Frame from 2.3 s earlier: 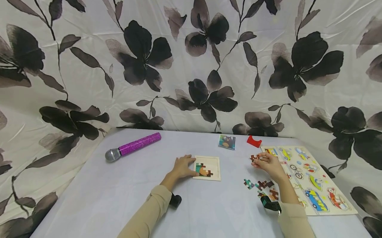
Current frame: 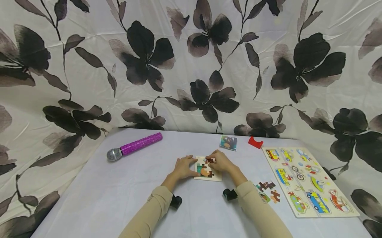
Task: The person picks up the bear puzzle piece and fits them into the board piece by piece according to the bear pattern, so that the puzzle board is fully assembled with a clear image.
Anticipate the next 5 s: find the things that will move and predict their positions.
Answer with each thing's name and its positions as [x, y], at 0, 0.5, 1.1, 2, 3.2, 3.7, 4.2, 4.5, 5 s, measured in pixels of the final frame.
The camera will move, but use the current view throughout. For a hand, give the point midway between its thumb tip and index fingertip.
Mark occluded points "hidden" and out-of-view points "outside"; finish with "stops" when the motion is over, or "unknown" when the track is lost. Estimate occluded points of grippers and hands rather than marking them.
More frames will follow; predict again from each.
dark purple-brown puzzle piece: [271, 185] [271, 185] [271, 185] [271, 185] [270, 184] [266, 167] [249, 152] [242, 148] [231, 148]
right hand: [202, 160] [203, 161] [218, 156] [258, 176] [260, 182] [259, 166] [242, 151] [236, 148] [226, 146]

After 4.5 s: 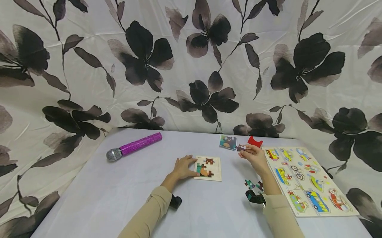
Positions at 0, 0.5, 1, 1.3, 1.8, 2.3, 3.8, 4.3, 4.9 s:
dark purple-brown puzzle piece: [241, 148] [230, 148] [220, 157] [218, 158] [219, 160] [218, 161] stops
right hand: [235, 148] [225, 147] [214, 154] [211, 157] [210, 159] [209, 160] stops

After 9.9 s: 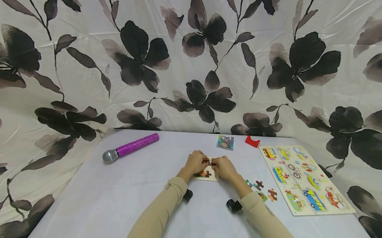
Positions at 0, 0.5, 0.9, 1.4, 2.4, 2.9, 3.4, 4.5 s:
teal and brown puzzle piece: [248, 182] [248, 182] [248, 182] [248, 182] [248, 182] [248, 182] [248, 182] [236, 159]
left hand: [202, 162] [201, 161] [200, 161] [201, 161] [191, 166] stops
right hand: [206, 165] [206, 165] [206, 163] [206, 161] [207, 162] [209, 161] [234, 172] [229, 157]

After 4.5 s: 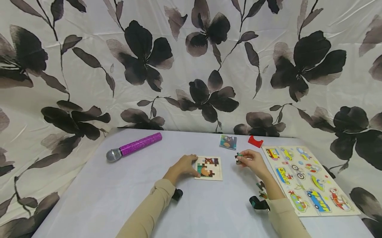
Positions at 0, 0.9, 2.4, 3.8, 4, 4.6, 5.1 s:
teal and brown puzzle piece: [239, 158] [223, 142] [217, 171] stops
right hand: [232, 156] [218, 141] [210, 173] [206, 174] stops

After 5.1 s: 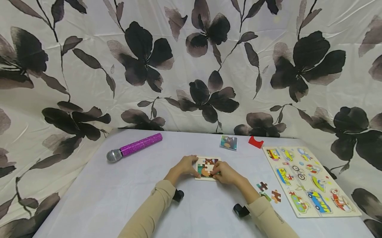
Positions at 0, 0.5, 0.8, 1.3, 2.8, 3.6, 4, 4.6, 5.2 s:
right hand: [206, 174] [207, 174] [206, 174] [207, 175] [206, 173] [207, 174] [209, 171] [213, 172] [215, 170]

